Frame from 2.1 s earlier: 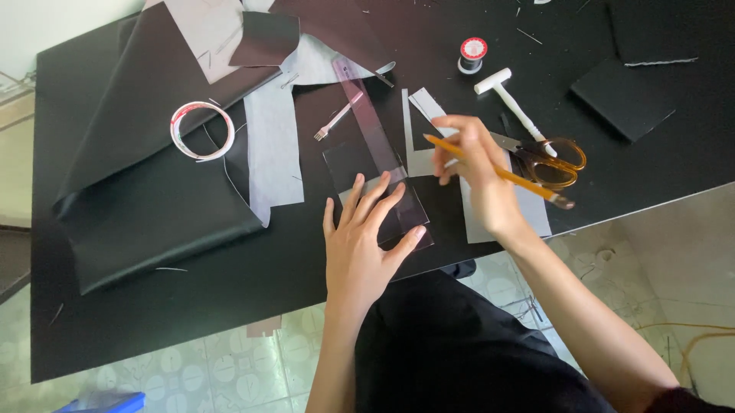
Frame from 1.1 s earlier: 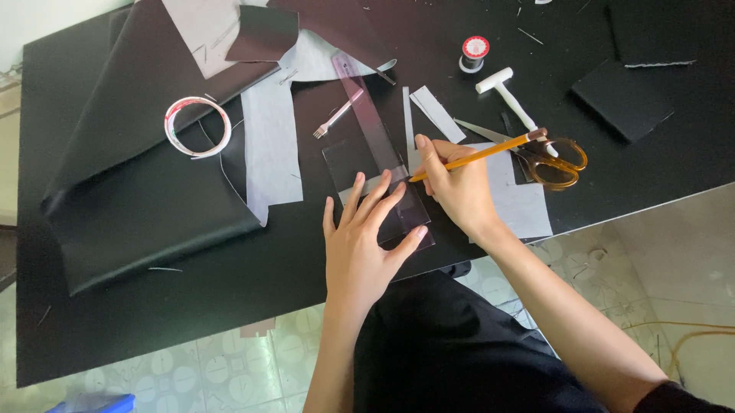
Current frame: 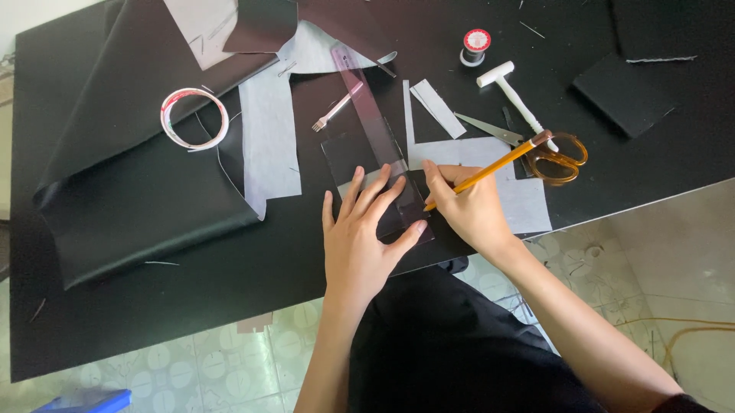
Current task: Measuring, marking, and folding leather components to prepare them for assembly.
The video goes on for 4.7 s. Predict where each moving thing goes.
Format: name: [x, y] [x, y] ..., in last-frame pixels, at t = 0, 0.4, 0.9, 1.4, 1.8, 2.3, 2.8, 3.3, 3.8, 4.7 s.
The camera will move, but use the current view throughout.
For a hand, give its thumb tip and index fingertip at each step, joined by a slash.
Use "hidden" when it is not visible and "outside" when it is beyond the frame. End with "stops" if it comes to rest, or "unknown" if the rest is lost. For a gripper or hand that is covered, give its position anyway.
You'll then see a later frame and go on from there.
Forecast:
orange pencil: [487, 171] [475, 150] [462, 130] [485, 171] [587, 154] [474, 196] [461, 205] [526, 170] [525, 170] [460, 166]
translucent purple ruler: [380, 143] [380, 144] [381, 144] [380, 143] [379, 148] [386, 160] [288, 164] [276, 195] stops
left hand: [427, 223]/[405, 181] [427, 224]/[405, 180] [426, 225]/[406, 181] [426, 225]/[405, 181] [408, 222]/[399, 185] [426, 264]/[428, 258] [292, 264]/[307, 260] [515, 300]/[521, 207] outside [334, 211]/[320, 200]
right hand: [425, 157]/[429, 203] [419, 151]/[426, 194] [409, 128]/[416, 171] [421, 156]/[429, 203] [511, 99]/[499, 141] [428, 199]/[422, 180] [417, 223]/[412, 189] [485, 136]/[465, 137] [482, 135]/[463, 141] [458, 134]/[437, 131]

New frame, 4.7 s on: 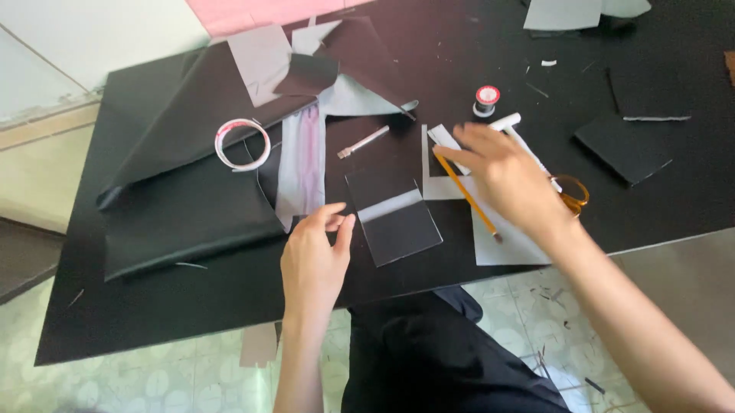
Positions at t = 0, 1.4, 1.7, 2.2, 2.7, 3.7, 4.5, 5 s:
black leather wallet piece with grey stripe: [390, 208] [364, 82] [367, 87] [361, 84] [361, 86] [363, 87] [364, 87] [376, 89]
left hand: [353, 224]/[342, 214] [364, 116]/[361, 117] [356, 122]/[358, 129] [350, 119]/[354, 123] [349, 116]/[352, 122] [350, 125]/[350, 122] [352, 124]/[351, 118] [365, 117]/[366, 112]
right hand: [468, 166]/[449, 162] [400, 89]/[396, 82] [406, 94]/[402, 89] [393, 117]/[392, 83] [394, 117]/[390, 89] [395, 113]/[391, 89] [394, 109]/[392, 100] [393, 95]/[392, 97]

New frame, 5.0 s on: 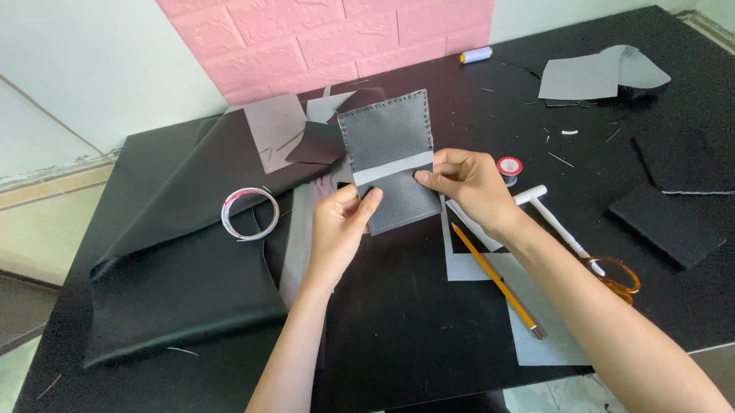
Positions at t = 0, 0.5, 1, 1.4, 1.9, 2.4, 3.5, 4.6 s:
left hand: [379, 193]/[380, 187] [377, 187]/[373, 180] [376, 186]/[369, 179] [374, 190]/[368, 178] [374, 191]/[371, 178] [362, 192]/[359, 182] [368, 189]/[361, 177] [372, 185]/[362, 177]
right hand: [410, 174]/[409, 175] [412, 172]/[410, 171] [415, 167]/[411, 165] [419, 166]/[413, 165] [419, 167]/[413, 165] [401, 211]/[395, 158] [415, 168]/[406, 177] [420, 163]/[406, 173]

